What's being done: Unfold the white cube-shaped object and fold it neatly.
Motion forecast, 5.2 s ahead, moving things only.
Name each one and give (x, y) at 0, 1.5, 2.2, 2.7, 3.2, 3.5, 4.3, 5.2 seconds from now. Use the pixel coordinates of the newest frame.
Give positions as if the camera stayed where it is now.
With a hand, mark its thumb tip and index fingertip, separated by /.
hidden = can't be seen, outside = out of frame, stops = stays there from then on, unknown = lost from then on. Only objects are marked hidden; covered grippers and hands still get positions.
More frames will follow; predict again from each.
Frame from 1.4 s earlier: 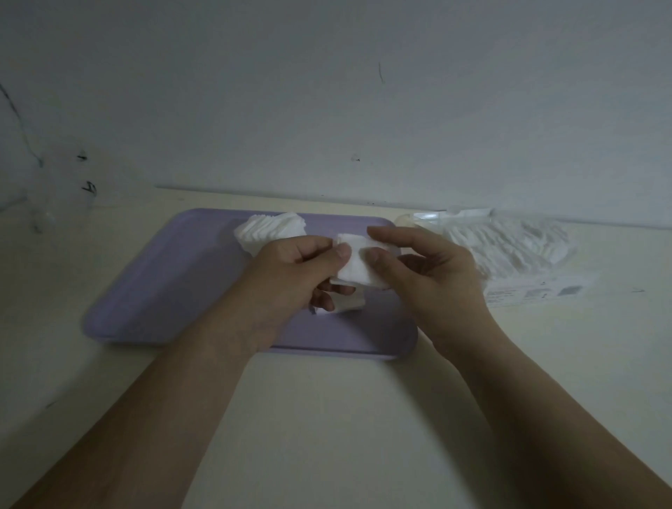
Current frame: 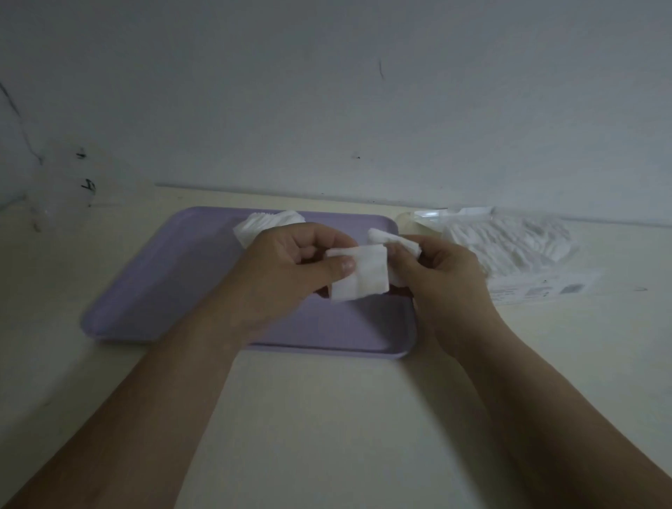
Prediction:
small stack of white cotton pads: (395, 245) (347, 273) (373, 245) (584, 214) (566, 237) hidden hidden hidden
loose bunch of white cotton pads: (284, 219) (284, 219) (284, 219) (284, 219) (284, 219) (284, 219) (284, 219) (331, 258)
left hand: (344, 267)/(349, 252) (359, 297)/(346, 279) (360, 244)/(365, 243) (511, 234)/(527, 229) (540, 262)/(556, 258) (534, 268)/(557, 266) (507, 261)/(511, 258) (299, 259)/(307, 242)
right hand: (390, 248)/(384, 248) (370, 300)/(357, 234) (387, 243)/(364, 248) (596, 203)/(599, 229) (582, 253)/(570, 247) (585, 252)/(566, 248) (585, 241)/(576, 242) (333, 268)/(339, 244)

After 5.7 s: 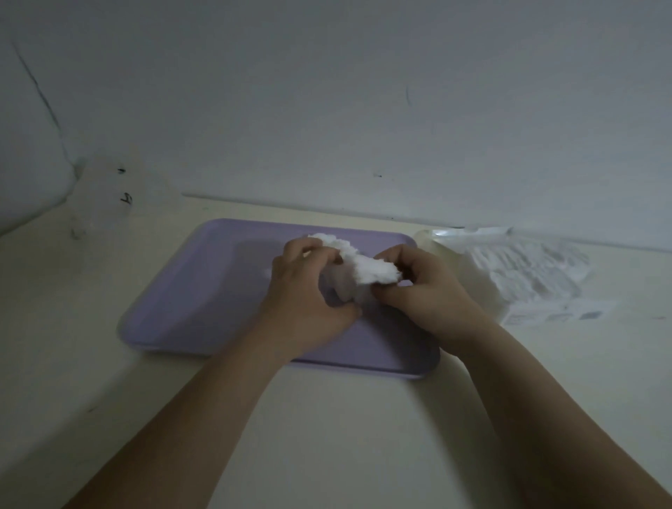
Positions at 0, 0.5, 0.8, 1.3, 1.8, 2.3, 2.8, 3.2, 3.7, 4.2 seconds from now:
loose bunch of white cotton pads: (370, 275) (365, 267) (367, 278) (356, 296) (363, 264) (362, 259) (368, 266) (358, 270) (361, 280) (370, 272)
left hand: (361, 312)/(346, 267) (357, 277)/(350, 269) (363, 279)/(350, 277) (343, 266)/(354, 269) (338, 264)/(348, 266) (354, 280)/(356, 255) (347, 271)/(352, 253) (339, 265)/(343, 249) (309, 246)/(307, 230) (343, 273)/(346, 251)
right hand: (377, 291)/(375, 276) (361, 291)/(380, 219) (345, 304)/(357, 242) (337, 331)/(345, 257) (366, 269)/(385, 252) (356, 274)/(378, 276) (366, 266)/(378, 242) (370, 279)/(356, 257) (366, 288)/(369, 280) (367, 279)/(364, 275)

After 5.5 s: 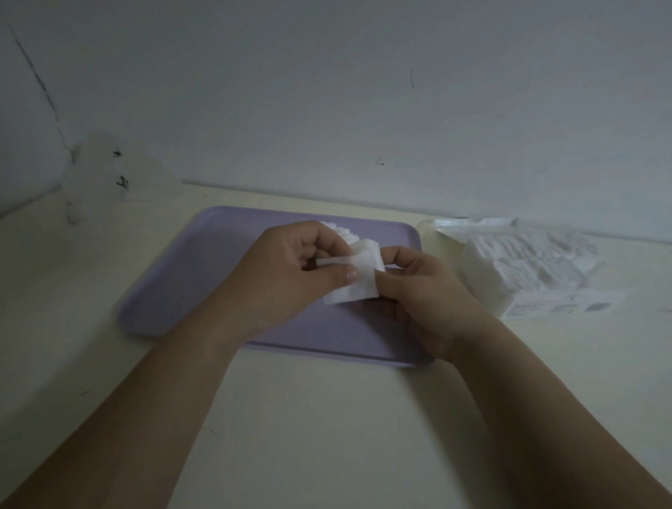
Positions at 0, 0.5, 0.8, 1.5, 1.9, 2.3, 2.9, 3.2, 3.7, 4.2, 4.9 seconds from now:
loose bunch of white cotton pads: (357, 272) (351, 261) (352, 272) (344, 280) (349, 276) (353, 277) (354, 273) (359, 257) (357, 273) (352, 266) (364, 264)
left hand: (351, 274)/(348, 262) (358, 264)/(334, 237) (359, 302)/(339, 283) (350, 304)/(337, 296) (331, 265)/(333, 277) (333, 270)/(336, 282) (309, 251)/(310, 261) (310, 227)/(319, 228) (340, 263)/(339, 259) (334, 256)/(329, 256) (329, 251)/(346, 252)
right hand: (364, 276)/(360, 268) (360, 274)/(351, 260) (368, 299)/(364, 272) (347, 278)/(347, 250) (364, 285)/(359, 262) (358, 288)/(368, 270) (371, 281)/(384, 268) (376, 270)/(374, 259) (371, 277)/(367, 268) (371, 261)/(357, 263) (372, 280)/(367, 250)

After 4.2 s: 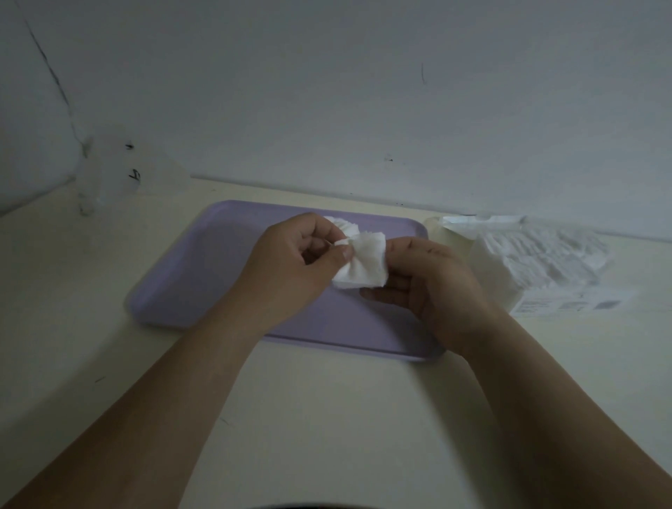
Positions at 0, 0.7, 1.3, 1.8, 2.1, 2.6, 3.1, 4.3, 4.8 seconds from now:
left hand: (343, 249)/(339, 250) (339, 245)/(355, 246) (332, 246)/(345, 241) (341, 262)/(359, 254) (347, 247)/(358, 250) (338, 234)/(346, 234) (354, 265)/(361, 252) (349, 259)/(349, 244) (356, 256)/(331, 243)
right hand: (380, 255)/(366, 257) (381, 273)/(377, 244) (380, 284)/(376, 248) (377, 276)/(374, 251) (378, 268)/(381, 226) (373, 260)/(378, 247) (369, 269)/(376, 251) (383, 256)/(375, 241) (383, 248)/(377, 242)

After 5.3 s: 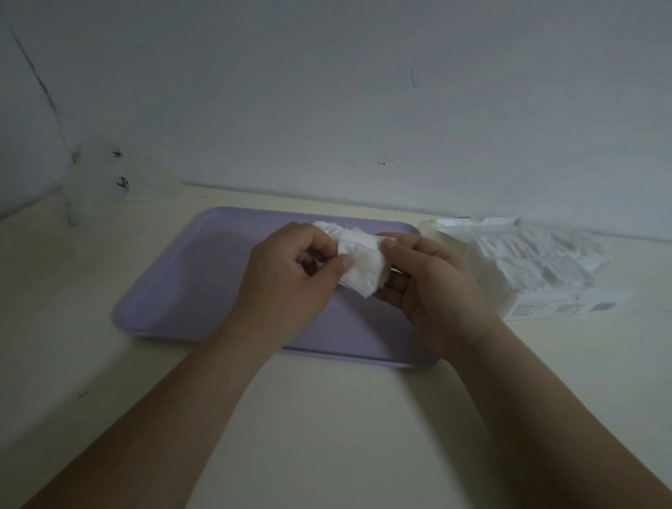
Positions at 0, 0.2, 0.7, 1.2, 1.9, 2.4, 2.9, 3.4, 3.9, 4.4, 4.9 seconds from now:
loose bunch of white cotton pads: (361, 262) (360, 259) (362, 268) (360, 269) (366, 273) (362, 274) (358, 269) (361, 271) (379, 254) (373, 267) (385, 252)
left hand: (341, 260)/(331, 259) (335, 252)/(325, 256) (343, 265)/(331, 267) (344, 273)/(352, 246) (343, 274)/(354, 267) (345, 272)/(358, 262) (344, 265)/(336, 235) (331, 250)/(346, 251) (351, 270)/(347, 277) (342, 272)/(358, 250) (336, 266)/(346, 253)
right hand: (384, 246)/(373, 248) (386, 246)/(377, 248) (385, 248)/(376, 245) (380, 248)/(371, 248) (382, 250)/(373, 250) (377, 252)/(370, 251) (363, 267)/(366, 244) (366, 263)/(366, 245) (384, 242)/(380, 236) (372, 255)/(368, 244) (384, 242)/(382, 236)

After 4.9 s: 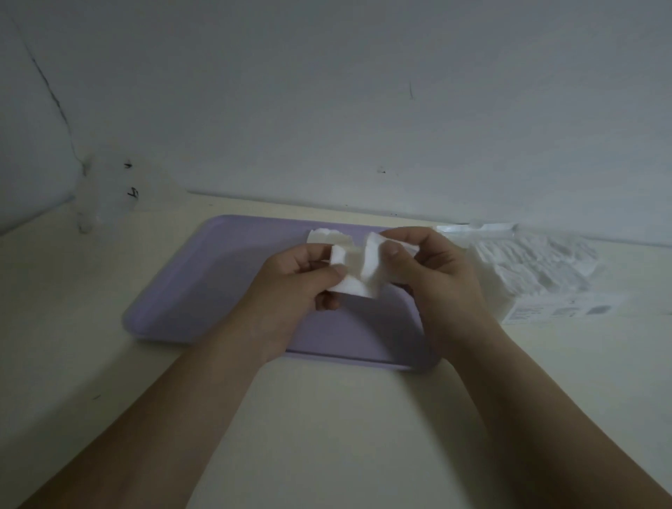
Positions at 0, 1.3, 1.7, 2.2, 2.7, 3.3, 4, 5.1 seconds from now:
loose bunch of white cotton pads: (386, 258) (369, 305) (369, 305) (369, 305) (369, 305) (369, 305) (369, 305) (377, 270)
white square cotton pad: (351, 273) (372, 267) (397, 249) (400, 258) (381, 258) (387, 255) (393, 252) hidden
white square cotton pad: hidden hidden hidden (367, 303) (328, 251) (362, 265) hidden hidden
left hand: (339, 272)/(349, 260) (350, 261)/(354, 273) (351, 284)/(349, 271) (356, 306)/(350, 296) (317, 248)/(316, 246) (347, 261)/(351, 256) (366, 284)/(354, 262) (357, 274)/(354, 241)
right hand: (385, 249)/(383, 242) (372, 259)/(373, 240) (403, 249)/(400, 256) (408, 259)/(404, 265) (395, 255)/(395, 266) (381, 257)/(369, 261) (395, 251)/(397, 256) (386, 271)/(377, 266)

